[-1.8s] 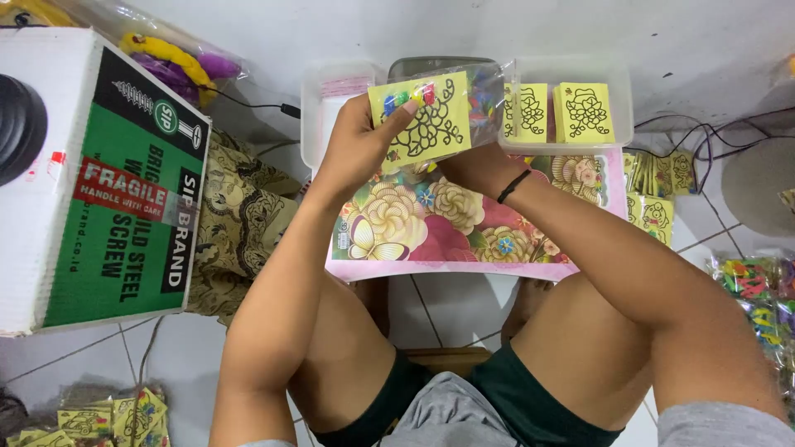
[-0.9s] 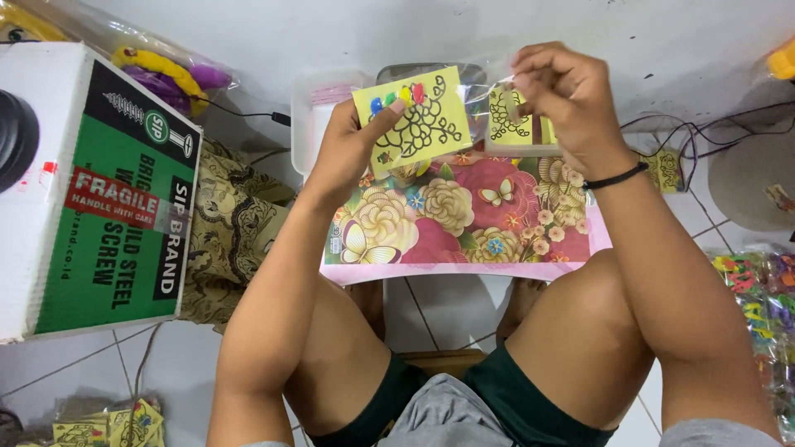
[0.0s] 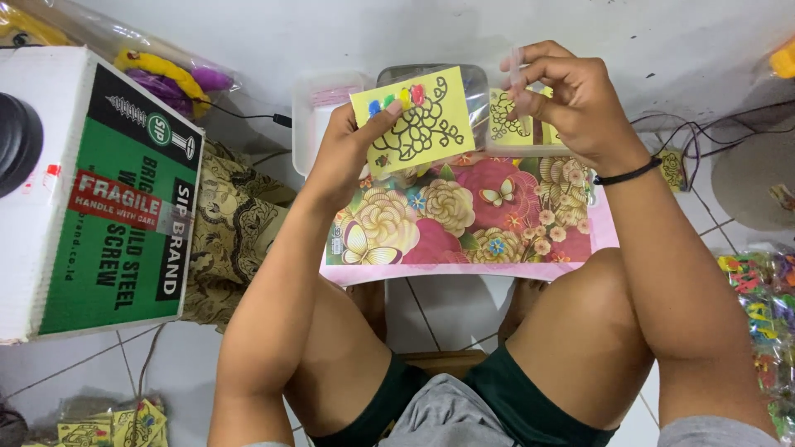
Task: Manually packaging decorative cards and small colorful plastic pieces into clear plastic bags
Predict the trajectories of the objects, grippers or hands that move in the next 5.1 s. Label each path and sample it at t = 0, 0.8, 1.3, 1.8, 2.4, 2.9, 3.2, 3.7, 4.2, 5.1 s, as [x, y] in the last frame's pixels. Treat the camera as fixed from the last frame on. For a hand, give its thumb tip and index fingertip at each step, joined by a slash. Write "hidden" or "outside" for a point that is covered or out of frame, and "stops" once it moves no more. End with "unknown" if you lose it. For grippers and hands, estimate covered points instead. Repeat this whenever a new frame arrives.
clear bag packed with yellow card and colorful pieces: [417, 119] [436, 128] [439, 128] [436, 128] [441, 130] [441, 131] [442, 133] [441, 113] [438, 108] [454, 154]
left hand: [392, 110]/[399, 121] [417, 122]/[426, 127] [431, 138]/[431, 135] [427, 135]/[429, 128] [410, 114]/[424, 123] [405, 110]/[422, 126] [405, 111]/[422, 127] [398, 108]/[416, 111] [403, 111]/[421, 108] [454, 168]/[453, 144]
right hand: [512, 103]/[513, 95] [479, 119]/[478, 108] [484, 110]/[480, 105] [517, 78]/[483, 106] [518, 77]/[492, 111] [492, 114]/[487, 109] [488, 136]/[491, 121] [529, 127]/[499, 105] [489, 128]/[498, 117] [490, 139]/[500, 103]

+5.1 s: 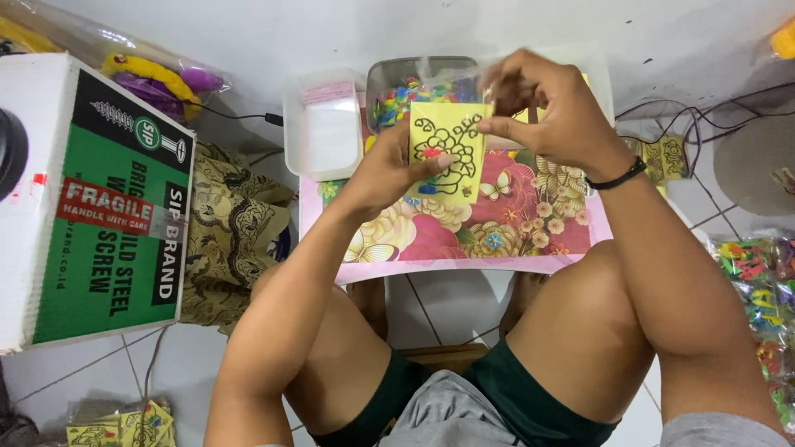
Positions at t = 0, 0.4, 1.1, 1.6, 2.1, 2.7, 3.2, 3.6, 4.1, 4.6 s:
clear bag packed with yellow card and colorful pieces: [446, 149] [428, 121] [423, 119] [443, 150] [442, 149] [440, 129] [458, 130] [461, 127] [455, 130] [454, 134]
left hand: [446, 163]/[445, 139] [431, 135]/[425, 118] [428, 131]/[419, 114] [438, 168]/[436, 136] [438, 167]/[437, 139] [435, 141]/[434, 124] [424, 135]/[419, 131] [424, 136]/[421, 128] [413, 117]/[396, 61] [406, 112]/[405, 87]
right hand: [482, 133]/[491, 95] [469, 145]/[469, 134] [463, 147]/[470, 141] [490, 90]/[485, 88] [485, 105]/[491, 79] [475, 116]/[463, 75] [487, 112]/[474, 69] [483, 106]/[483, 49] [474, 115]/[466, 73] [473, 115]/[470, 75]

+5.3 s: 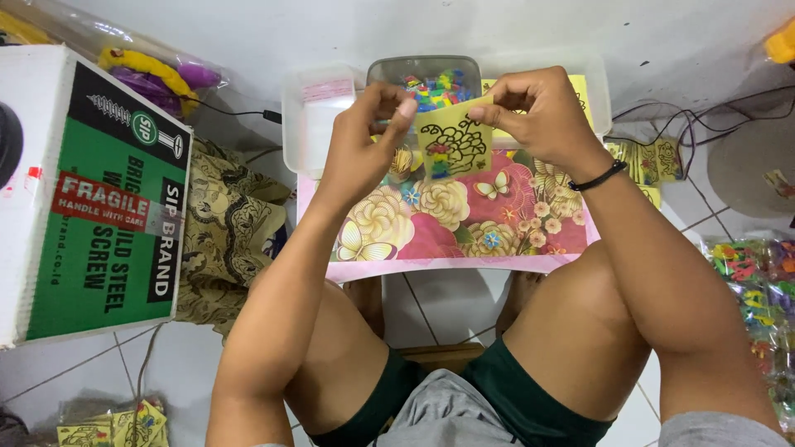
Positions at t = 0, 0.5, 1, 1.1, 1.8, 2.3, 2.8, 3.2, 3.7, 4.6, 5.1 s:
clear bag packed with yellow card and colorful pieces: [453, 140] [447, 137] [465, 129] [480, 128] [675, 120] [706, 223] [674, 239] [668, 218] [653, 203] stops
left hand: [412, 108]/[411, 107] [417, 130]/[414, 117] [414, 120]/[410, 92] [413, 121]/[409, 93] [463, 151]/[462, 117] [461, 160]/[474, 135] [460, 163]/[473, 142] [464, 165]/[479, 142] [461, 162]/[472, 139] [407, 168]/[414, 157] [378, 215]/[366, 213]
right hand: [472, 115]/[485, 121] [464, 136]/[461, 67] [486, 129]/[477, 49] [503, 126]/[487, 51] [687, 118]/[687, 99] [715, 226]/[709, 220] [668, 255]/[674, 237] [670, 237]/[667, 219] [677, 244]/[684, 208] [638, 89]/[607, 76] [360, 120]/[351, 109]

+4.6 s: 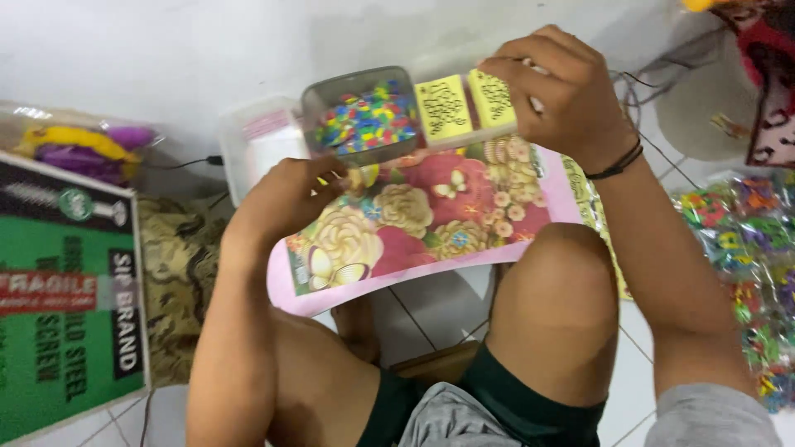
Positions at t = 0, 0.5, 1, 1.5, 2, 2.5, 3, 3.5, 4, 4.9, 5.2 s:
clear plastic bag: hidden hidden hidden [261, 159] [288, 98] [331, 118] [360, 137] [368, 145] [347, 127] [337, 108] [343, 122]
left hand: [337, 188]/[343, 176] [330, 236]/[321, 236] [325, 238]/[315, 236] [334, 229]/[321, 229] [313, 159]/[318, 170] [308, 130]/[323, 139] [355, 164]/[354, 174] [363, 169]/[358, 151] [339, 156]/[325, 157] [357, 174]/[347, 144] [326, 144]/[302, 120]
right hand: [517, 76]/[484, 69] [292, 149]/[281, 141] [289, 160]/[288, 159] [269, 142]/[273, 151] [330, 114]/[326, 108] [385, 150]/[361, 132] [389, 151]/[388, 146] [379, 148]/[394, 138] [388, 120]/[378, 114] [344, 139]/[338, 144] [357, 136]/[356, 140]

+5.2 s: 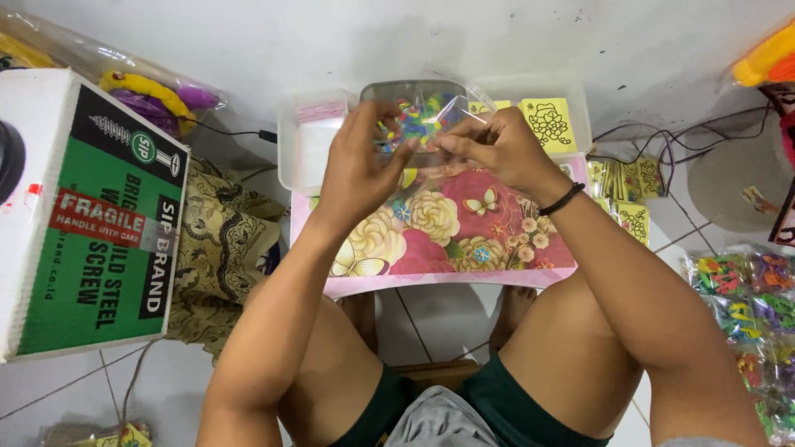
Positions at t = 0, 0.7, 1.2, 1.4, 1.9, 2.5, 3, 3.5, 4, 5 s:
clear plastic bag: [435, 127] [426, 129] [424, 130] [429, 133] [426, 133] [429, 138] [432, 140] [432, 140] [435, 145] [433, 159]
yellow card with flower drawing: [489, 110] [489, 110] [489, 110] [489, 110] [489, 110] [489, 110] [500, 115] [522, 93] [546, 42] [492, 75]
left hand: [415, 144]/[400, 117] [396, 142]/[405, 130] [413, 144]/[414, 142] [414, 149]/[408, 148] [412, 149]/[408, 144] [410, 151]/[409, 147] [412, 153]/[408, 151] [411, 154]/[407, 153] [417, 159]/[413, 158] [423, 156]/[418, 156]
right hand: [443, 142]/[439, 146] [447, 135]/[446, 146] [442, 144]/[447, 147] [475, 100]/[463, 127] [532, 139]/[526, 145] [508, 144]/[517, 129] [519, 133]/[521, 130] [549, 105]/[549, 95] [589, 80]/[572, 30] [528, 88]/[528, 87]

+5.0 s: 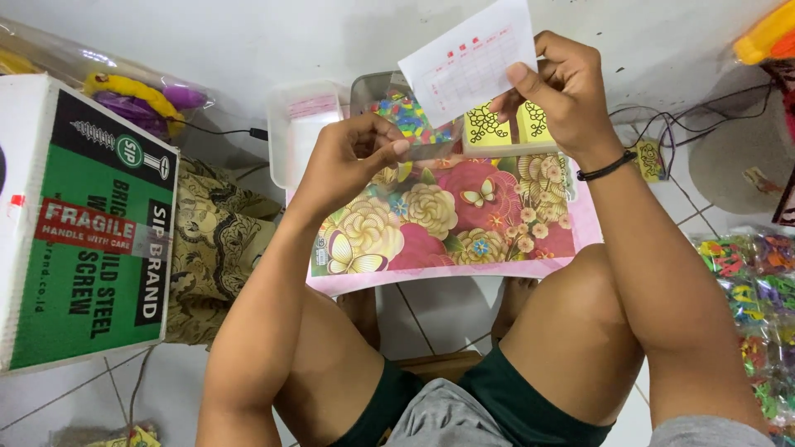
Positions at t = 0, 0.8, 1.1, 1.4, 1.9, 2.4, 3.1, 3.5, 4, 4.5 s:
clear plastic bag: [416, 151] [415, 160] [415, 160] [415, 160] [418, 159] [420, 157] [418, 156] [419, 161] [426, 170] [437, 162]
yellow card with flower drawing: [468, 61] [455, 93] [448, 103] [448, 106] [447, 117] [439, 127] [420, 153] [419, 161] [425, 173] [434, 166]
left hand: [406, 148]/[401, 149] [406, 148]/[404, 149] [407, 147]/[399, 153] [406, 154]/[396, 156] [408, 159]/[395, 161] [409, 162]/[396, 160] [410, 162]/[399, 161] [408, 154]/[393, 163] [393, 125]/[417, 139] [413, 168]/[404, 160]
right hand: [509, 73]/[510, 72] [494, 90]/[500, 99] [489, 100]/[498, 107] [489, 101]/[497, 107] [490, 105]/[484, 93] [478, 116]/[473, 101] [451, 144]/[447, 133] [440, 128]/[437, 139] [452, 145]/[451, 144] [464, 119]/[460, 118]

